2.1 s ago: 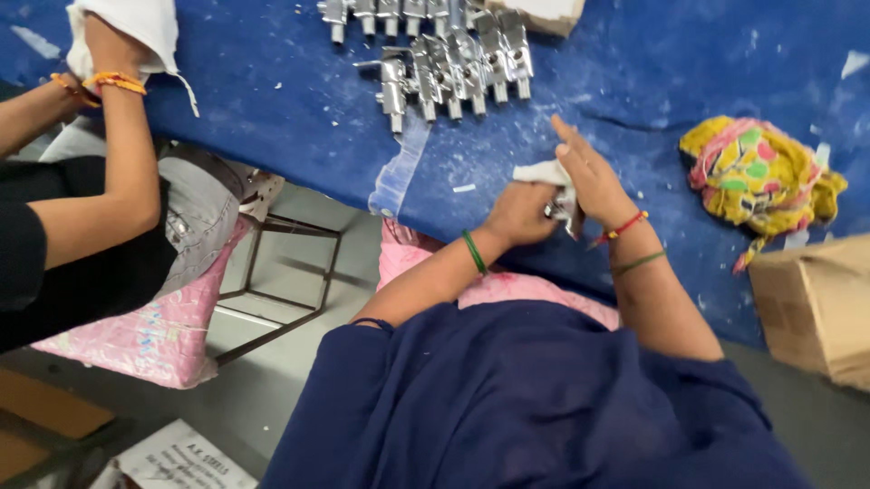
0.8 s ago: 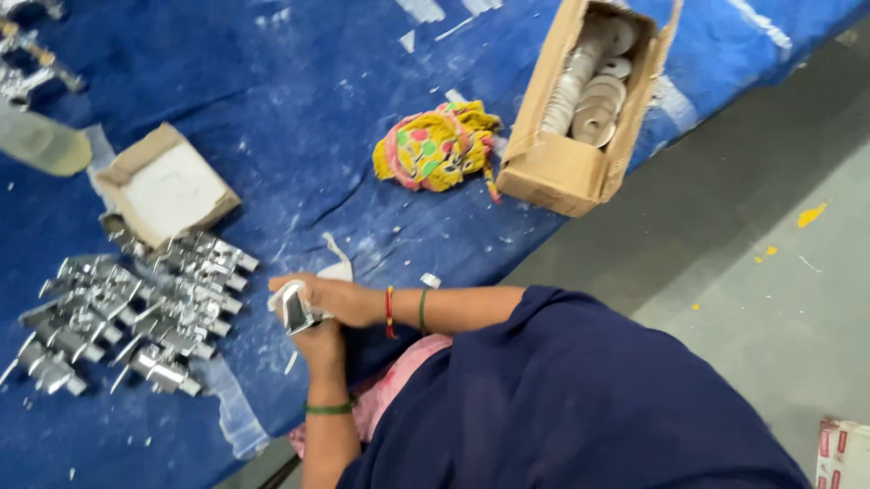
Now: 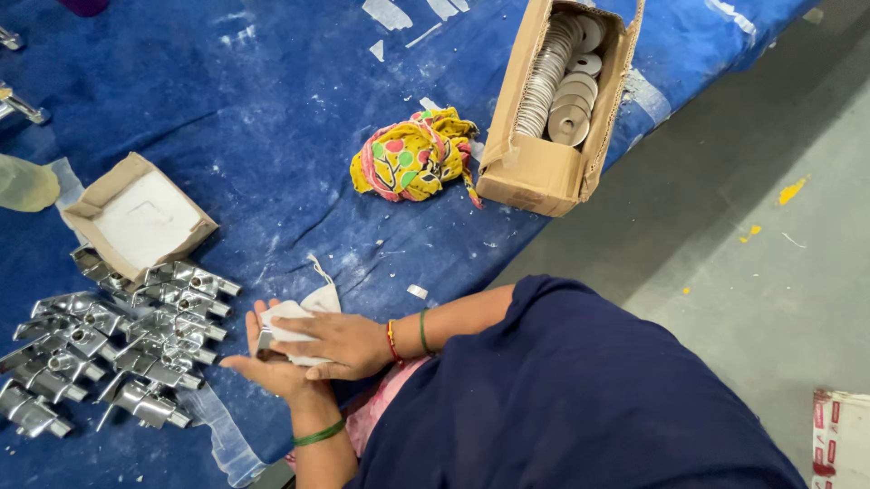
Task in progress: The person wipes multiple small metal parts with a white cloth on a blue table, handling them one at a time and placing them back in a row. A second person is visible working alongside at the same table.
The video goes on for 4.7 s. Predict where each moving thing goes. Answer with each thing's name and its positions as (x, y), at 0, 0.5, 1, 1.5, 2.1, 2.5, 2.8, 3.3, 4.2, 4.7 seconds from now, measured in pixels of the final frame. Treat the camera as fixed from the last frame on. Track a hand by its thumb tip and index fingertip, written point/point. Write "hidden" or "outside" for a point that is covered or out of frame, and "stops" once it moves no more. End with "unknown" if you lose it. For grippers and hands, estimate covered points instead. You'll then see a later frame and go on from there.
white cloth: (302, 321) (260, 308) (292, 302) (303, 293) (298, 289) (307, 296) (311, 326) (334, 306) (337, 266) (318, 306)
chrome angle valve: (272, 345) (264, 344) (255, 342) (269, 339) (273, 335) (277, 332) (279, 331) (275, 320) (331, 295) (337, 307)
left hand: (221, 364)/(249, 309) (226, 363)/(233, 311) (227, 354)/(234, 309) (221, 357)/(237, 306) (234, 336)/(241, 300) (229, 350)/(252, 294) (228, 358)/(255, 296) (258, 320)/(259, 295) (349, 296)/(325, 288) (346, 297)/(335, 289)
right hand: (311, 376)/(276, 346) (249, 346)/(208, 330) (269, 352)/(245, 326) (270, 325)/(253, 318) (237, 338)/(208, 328) (263, 349)/(247, 322) (292, 356)/(263, 316) (306, 327)/(278, 295) (300, 269)/(278, 275) (260, 320)/(242, 313)

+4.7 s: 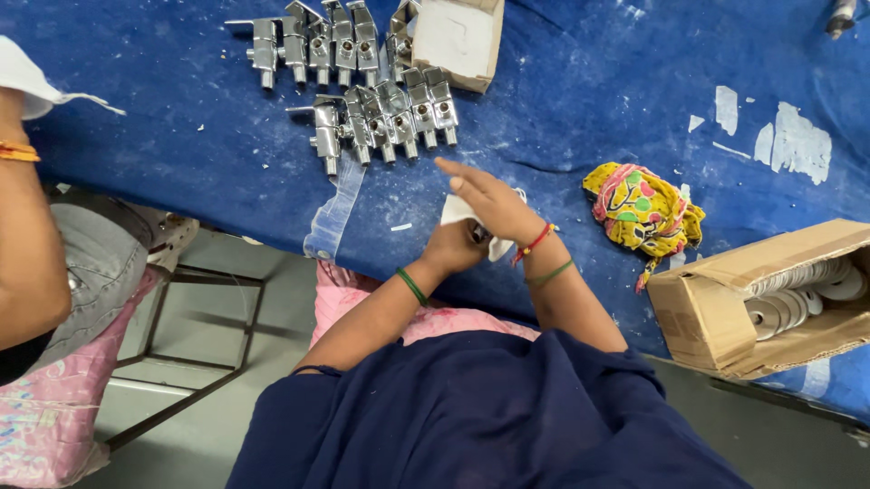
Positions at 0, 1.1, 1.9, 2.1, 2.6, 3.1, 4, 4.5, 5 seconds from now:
white cloth: (469, 217) (498, 209) stops
chrome angle valve: (477, 232) (483, 215) (484, 213) (483, 212) (482, 214) (479, 216) (478, 221) (487, 228) (489, 222)
left hand: (493, 235)/(489, 221) (497, 223)/(496, 200) (501, 223)/(499, 206) (498, 224)/(497, 206) (496, 223)/(496, 203) (494, 223)/(482, 193) (493, 233)/(486, 206) (497, 244)/(490, 199) (495, 247)/(493, 190)
right hand: (456, 185)/(442, 165) (608, 199)/(617, 139) (609, 222)/(635, 232) (600, 224)/(622, 232) (588, 209)/(587, 221) (474, 228)/(483, 198) (484, 241)/(477, 216) (488, 259)/(490, 217) (484, 235)/(491, 207)

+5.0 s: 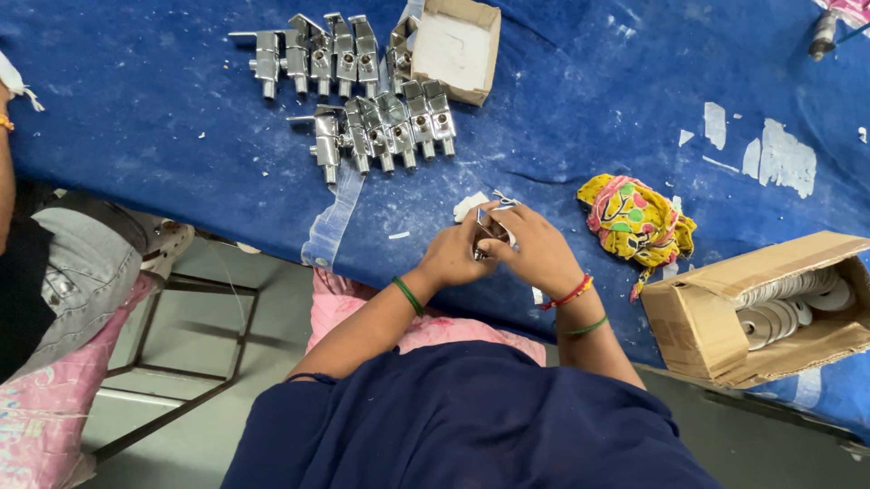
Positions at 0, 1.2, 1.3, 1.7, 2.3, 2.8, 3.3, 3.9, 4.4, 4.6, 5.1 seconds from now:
chrome angle valve: (489, 231) hidden hidden hidden (453, 208) (466, 206) (483, 208) (490, 213) (493, 215) (489, 214) (480, 201)
left hand: (495, 256)/(493, 200) (489, 258)/(490, 220) (490, 257)/(490, 215) (490, 231)/(487, 209) (461, 209)/(457, 192) (466, 208)/(463, 188) (487, 222)/(484, 185) (274, 143)/(240, 128) (283, 165)/(241, 154) stops
right hand: (485, 244)/(492, 216) (439, 237)/(454, 198) (438, 242)/(451, 202) (472, 213)/(477, 185) (460, 235)/(465, 218) (460, 235)/(474, 206) (467, 228)/(477, 203) (468, 227)/(475, 214) (469, 228)/(484, 196) (468, 228)/(484, 196) (473, 209)/(474, 197)

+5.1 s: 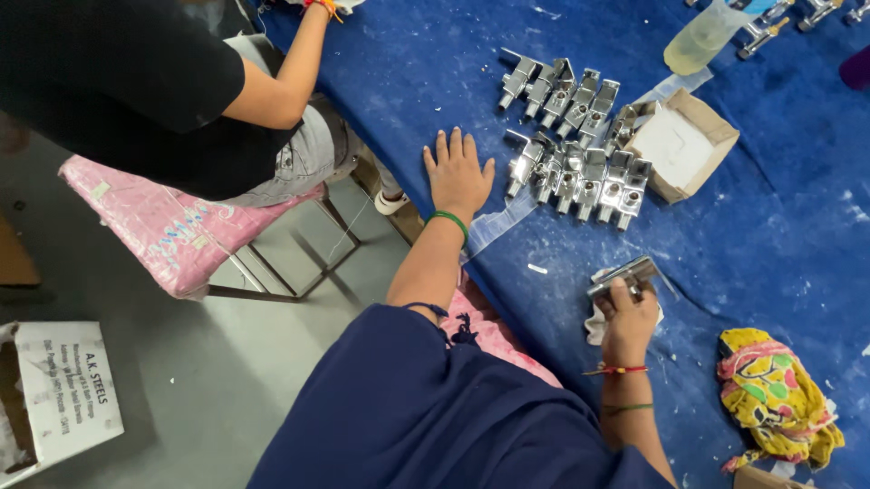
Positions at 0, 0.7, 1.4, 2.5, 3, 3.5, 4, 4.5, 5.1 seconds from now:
chrome angle valve: (625, 280) (669, 240) (658, 197) (645, 200) (645, 200) (645, 200) (645, 200) (638, 194) (642, 201)
left hand: (490, 163)/(466, 136) (490, 164)/(467, 135) (490, 164)/(467, 136) (490, 159)/(467, 132) (493, 156)/(486, 141) (513, 165)/(504, 148) (533, 179)/(521, 148) (534, 181)/(526, 148) (537, 189)/(529, 145)
right hand: (619, 282)/(624, 273) (666, 248)/(677, 240) (651, 206)/(663, 202) (679, 307)/(692, 297) (616, 229)/(622, 216) (533, 166)/(539, 147) (542, 168)/(548, 157) (631, 186)/(640, 175) (635, 215)/(647, 204)

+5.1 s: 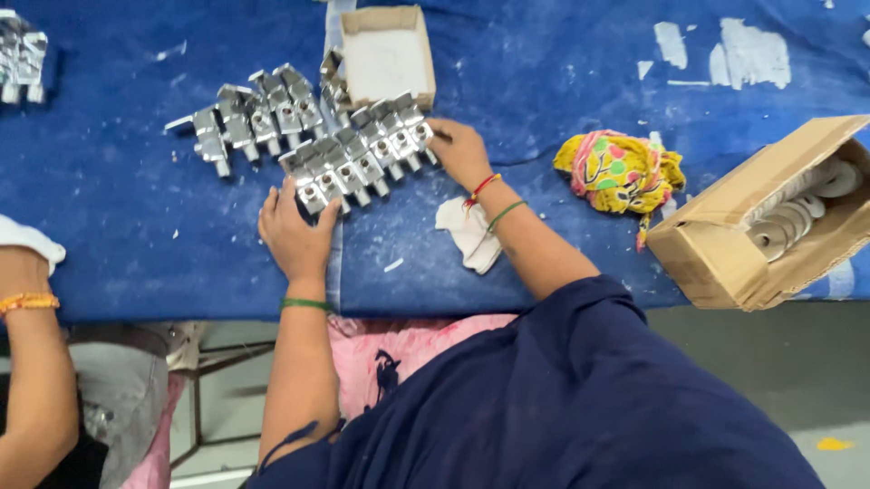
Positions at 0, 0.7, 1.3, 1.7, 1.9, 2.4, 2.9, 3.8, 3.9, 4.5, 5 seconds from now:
chrome angle valve: (307, 189) (296, 189) (287, 192) stops
chrome angle valve: (328, 177) (315, 179) (308, 181) stops
chrome angle valve: (348, 170) (335, 171) stops
chrome angle valve: (367, 160) (355, 163) stops
chrome angle valve: (334, 84) (334, 84) (334, 84) (328, 86) (330, 86) (325, 95) (319, 91) (316, 82) (315, 82) (308, 85) (310, 90)
left hand: (338, 204)/(291, 181) (328, 200)/(277, 176) (319, 194)/(274, 179) (320, 193)/(255, 175) (321, 194)/(256, 175) (320, 193)/(256, 174) (319, 193)/(257, 175) (317, 193)/(255, 175) (317, 193)/(255, 175) (315, 192)/(255, 175) (310, 189)/(261, 176)
right hand: (428, 141)/(426, 122) (425, 143)/(419, 128) (421, 79)/(420, 71) (346, 94)/(339, 82) (346, 91)/(344, 78) (322, 95)/(323, 85) (325, 106)/(319, 95) (324, 100)/(321, 84) (321, 97)/(315, 84) (318, 95)/(307, 72) (414, 133)/(406, 109)

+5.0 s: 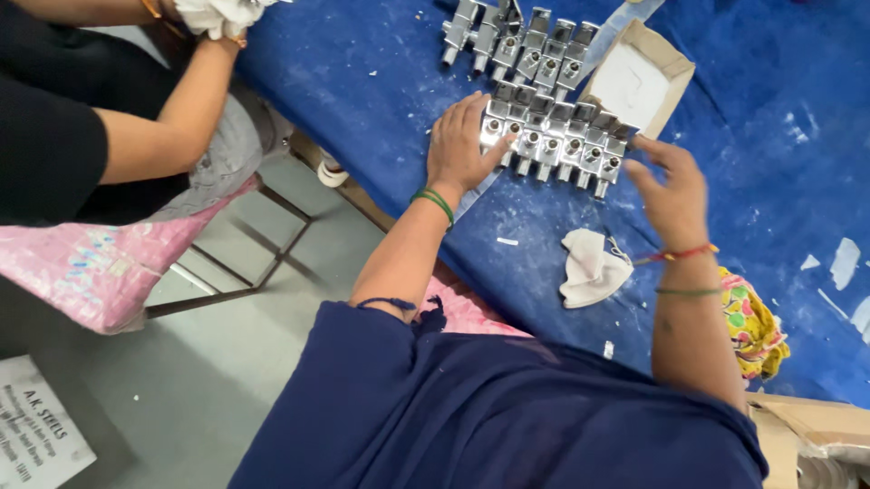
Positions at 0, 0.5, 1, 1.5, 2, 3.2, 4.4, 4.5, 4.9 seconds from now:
chrome angle valve: (459, 30) (459, 30) (459, 30) (459, 30) (470, 49) (445, 42) (466, 30) (470, 29) (482, 50)
left hand: (513, 142)/(485, 101) (507, 138)/(485, 111) (479, 127)/(471, 113) (461, 51)/(450, 42) (447, 64)/(463, 27) (434, 22)/(427, 10) (470, 33)/(469, 23) (471, 30)/(470, 22) (490, 37)/outside
right hand: (632, 170)/(643, 147) (720, 236)/(728, 229) (696, 248)/(708, 243) (689, 246)/(704, 242) (683, 242)/(698, 238) (685, 245)/(699, 243) (686, 244)/(700, 241) (687, 244)/(702, 242) (690, 252)/(704, 251)

